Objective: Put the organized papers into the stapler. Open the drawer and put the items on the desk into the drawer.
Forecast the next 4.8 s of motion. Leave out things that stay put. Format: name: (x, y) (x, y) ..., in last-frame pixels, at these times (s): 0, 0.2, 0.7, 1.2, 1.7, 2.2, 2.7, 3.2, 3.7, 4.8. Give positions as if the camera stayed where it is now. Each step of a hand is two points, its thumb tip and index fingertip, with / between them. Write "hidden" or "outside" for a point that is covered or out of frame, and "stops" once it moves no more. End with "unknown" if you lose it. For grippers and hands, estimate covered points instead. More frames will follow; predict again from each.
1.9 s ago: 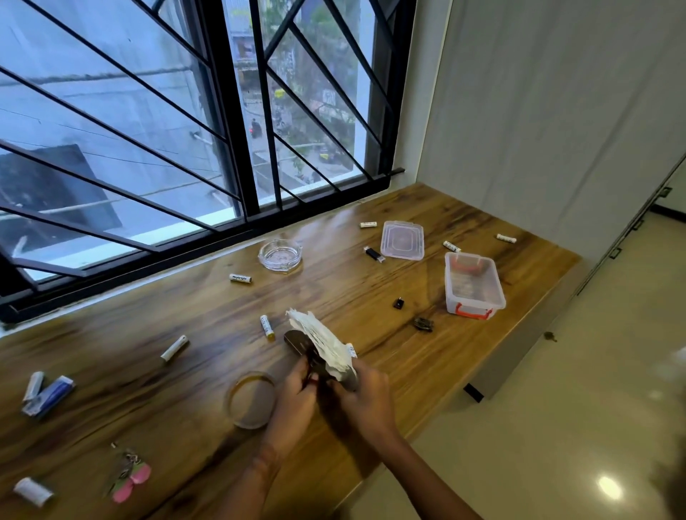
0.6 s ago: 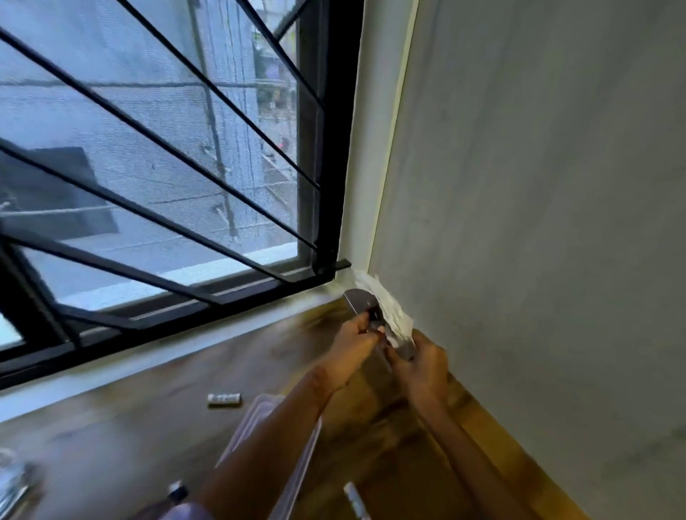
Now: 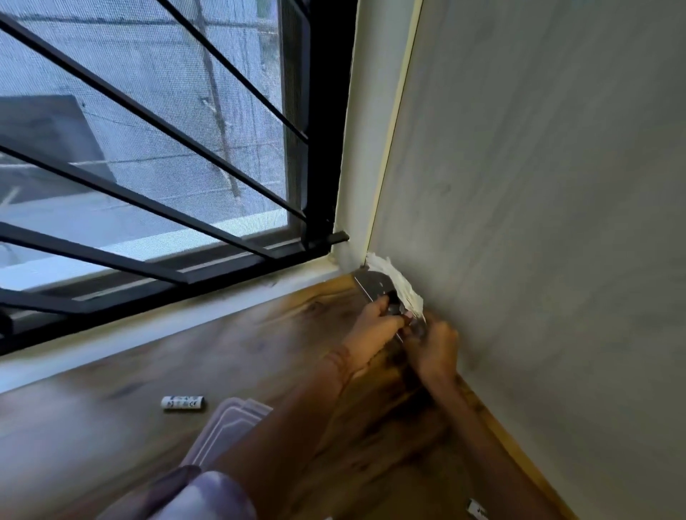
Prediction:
left hand: (408, 320)/(408, 302) (409, 321)/(408, 303) (315, 418)/(310, 373) unknown
right hand: (403, 322)/(409, 314) (402, 319)/(412, 310) (321, 380)/(377, 324) unknown

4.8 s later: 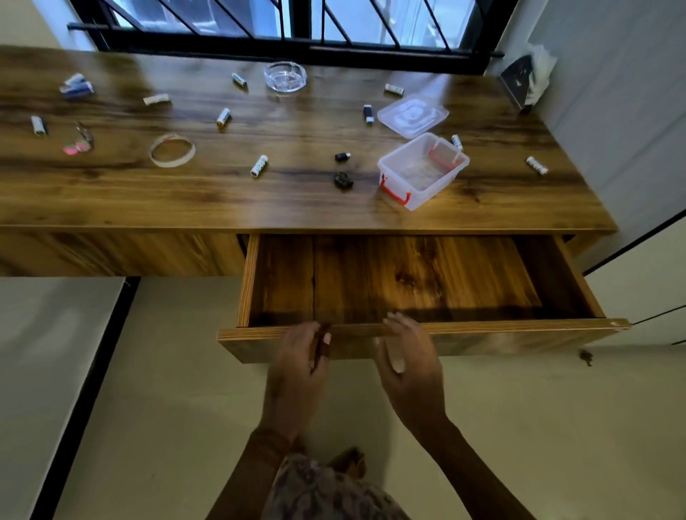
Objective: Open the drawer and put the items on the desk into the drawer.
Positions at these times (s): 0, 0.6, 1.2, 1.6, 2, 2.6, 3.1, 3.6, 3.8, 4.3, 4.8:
wooden drawer: (420, 295) (424, 303) (415, 325) stops
black USB stick: (368, 114) (368, 114) (368, 114) (368, 114) (368, 114) (368, 114) (360, 106) (344, 111) (323, 103) (284, 240) (289, 275)
left hand: (326, 339)/(332, 332) (307, 372)/(305, 356) (300, 339)/(300, 330) (266, 209)/(258, 171) (251, 169)/(240, 139) (257, 171)/(252, 155) (259, 175)/(252, 155) (258, 171)/(252, 152) (258, 171)/(251, 153) (257, 181)/(249, 161) (255, 184)/(248, 164)
right hand: (374, 341)/(380, 323) (351, 369)/(365, 344) (325, 314)/(341, 299) (303, 196)/(308, 188) (331, 161)/(331, 148) (353, 123)/(353, 127) (362, 111)/(364, 111) (345, 118)/(350, 119) (321, 113)/(328, 112) (287, 259)/(296, 247) (299, 291)/(300, 288)

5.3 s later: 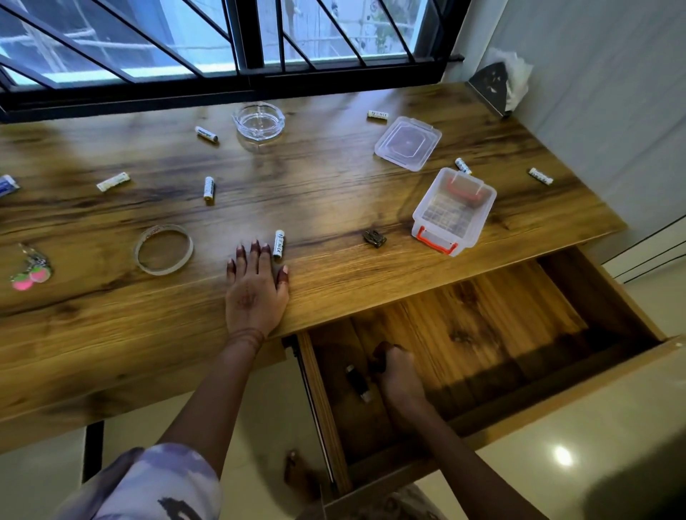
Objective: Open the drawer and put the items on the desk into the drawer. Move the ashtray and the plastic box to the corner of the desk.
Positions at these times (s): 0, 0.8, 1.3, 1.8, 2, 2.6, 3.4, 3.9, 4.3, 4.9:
wooden drawer: (472, 365) (472, 365) (457, 363) (454, 327) (452, 316) (445, 299) (451, 287) (451, 287) hidden hidden
left hand: (281, 268)/(262, 243) (282, 269)/(262, 244) (281, 270)/(261, 243) (282, 270)/(263, 246) (281, 270)/(262, 245) (283, 266)/(260, 242) (282, 267)/(261, 246) (281, 253)/(259, 221) (264, 170)/(236, 137) (264, 132)/(229, 113)
right hand: (381, 361)/(377, 353) (380, 380)/(392, 360) (386, 403)/(403, 352) (358, 341)/(372, 298) (348, 318)/(360, 287) (343, 340)/(350, 280) (340, 316)/(350, 282) (316, 262)/(331, 230) (286, 160)/(302, 129) (259, 135)/(267, 101)

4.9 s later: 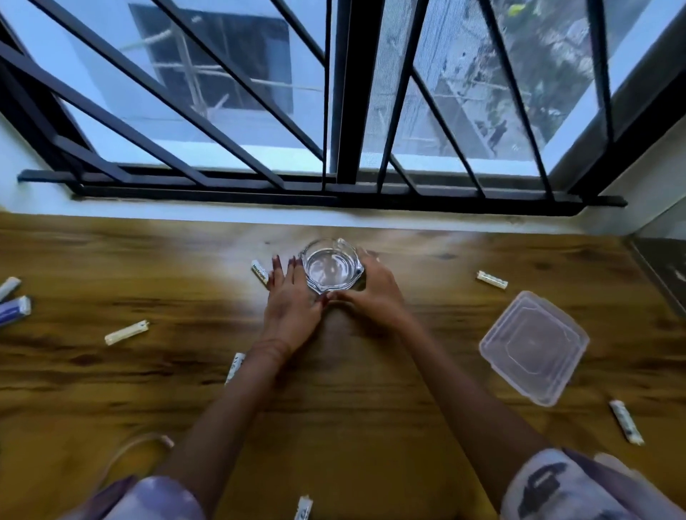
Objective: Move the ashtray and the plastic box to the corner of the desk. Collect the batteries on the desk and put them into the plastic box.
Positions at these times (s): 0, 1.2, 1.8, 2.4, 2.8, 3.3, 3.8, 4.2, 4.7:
glass ashtray: (331, 267) (650, 281) (636, 277) stops
clear plastic box with red clips: (622, 470) (622, 470) (622, 470) (622, 470) (622, 470) outside (529, 458) (421, 381) (412, 380)
white battery: (626, 421) (626, 421) (626, 421) (626, 421) (626, 421) (626, 421) (626, 421) (626, 421) (549, 408)
left hand: (331, 289)/(295, 252) (641, 300)/(640, 251) (626, 294)/(634, 264) (660, 308)/(634, 263) (651, 394)/(611, 349) outside/(522, 503) (485, 506)/(506, 477) (371, 352)/(367, 329) (357, 350)/(353, 331)
right hand: (323, 297)/(346, 244) (638, 310)/(669, 274) (624, 297)/(648, 270) (631, 306)/(672, 268) (626, 358)/(656, 320) (685, 519)/(672, 488) (643, 459)/(623, 444) (499, 402)/(484, 387) (584, 405)/(599, 383)

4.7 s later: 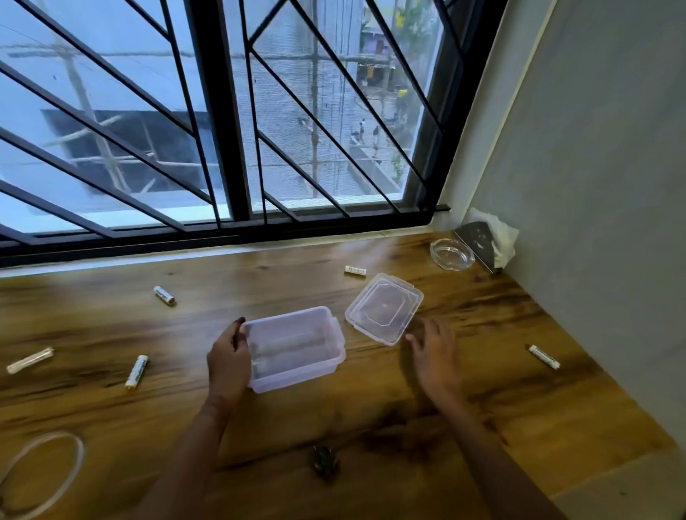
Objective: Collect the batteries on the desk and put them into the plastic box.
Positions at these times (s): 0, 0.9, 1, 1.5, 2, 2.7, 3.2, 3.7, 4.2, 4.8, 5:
white battery: (392, 342) (275, 344) (277, 341) (257, 364) stops
white battery: (355, 270) (355, 270) (355, 270) (342, 271) (329, 272) (282, 364) hidden hidden hidden (319, 351) (319, 351)
white battery: (136, 371) (136, 371) (136, 371) (136, 371) (142, 361) (264, 337) hidden hidden hidden (281, 359) (281, 359)
white battery: (543, 357) (543, 357) (543, 357) (543, 357) (543, 357) (543, 357) (543, 357) (543, 357) (536, 349) (328, 314) (302, 337)
left hand: (240, 329)/(240, 319) (239, 330)/(240, 321) (241, 329)/(244, 322) (242, 324)/(248, 321) (152, 365)/(119, 371) (269, 329)/(260, 342) (268, 331)/(269, 342) (317, 342)/(306, 341) (313, 345)/(292, 320) (251, 345)/(241, 323) (249, 345)/(236, 321)
right hand: (412, 334)/(422, 318) (268, 351)/(272, 339) (269, 349)/(273, 336) (347, 275)/(346, 268) (332, 271)/(325, 266) (275, 350)/(281, 353) (300, 324)/(298, 317) (412, 328)/(411, 319) (540, 361)/(537, 347) (322, 318)/(328, 318) (302, 343)/(302, 339)

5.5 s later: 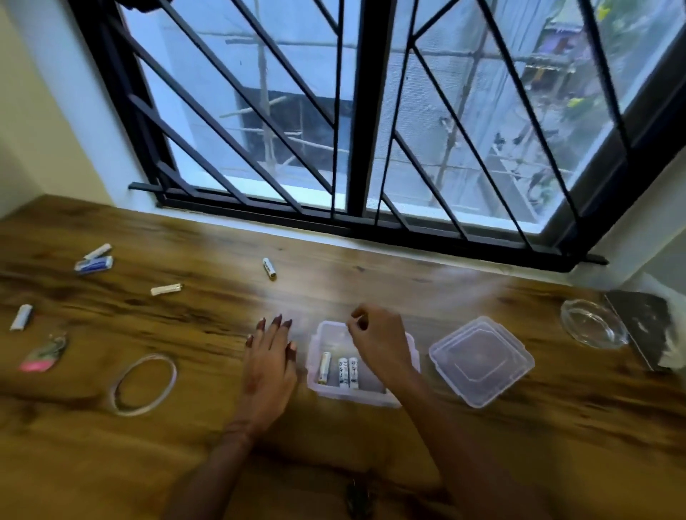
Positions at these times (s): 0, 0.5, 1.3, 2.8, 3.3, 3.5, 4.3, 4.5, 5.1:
white battery: (269, 268) (262, 266) (301, 302) hidden (364, 367) stops
white battery: (166, 288) (164, 285) (285, 296) hidden hidden hidden hidden hidden hidden
white battery: (98, 252) (98, 252) (98, 252) (98, 252) (98, 252) (98, 252) (102, 258) (99, 254) (111, 300)
white battery: hidden hidden hidden hidden outside outside outside outside (99, 299)
left hand: (292, 342)/(288, 317) (173, 316)/(168, 286) (293, 307)/(296, 302) (254, 337)/(259, 331) (49, 336)/(54, 327) outside outside outside (108, 303)/(118, 302)
right hand: (350, 317)/(350, 316) (255, 272)/(260, 257) (298, 304)/(300, 302) (326, 328)/(328, 329) (107, 331)/(114, 327) (62, 312)/(72, 301) (108, 264)/(99, 258) (102, 257)/(103, 252) (106, 312)/(105, 308)

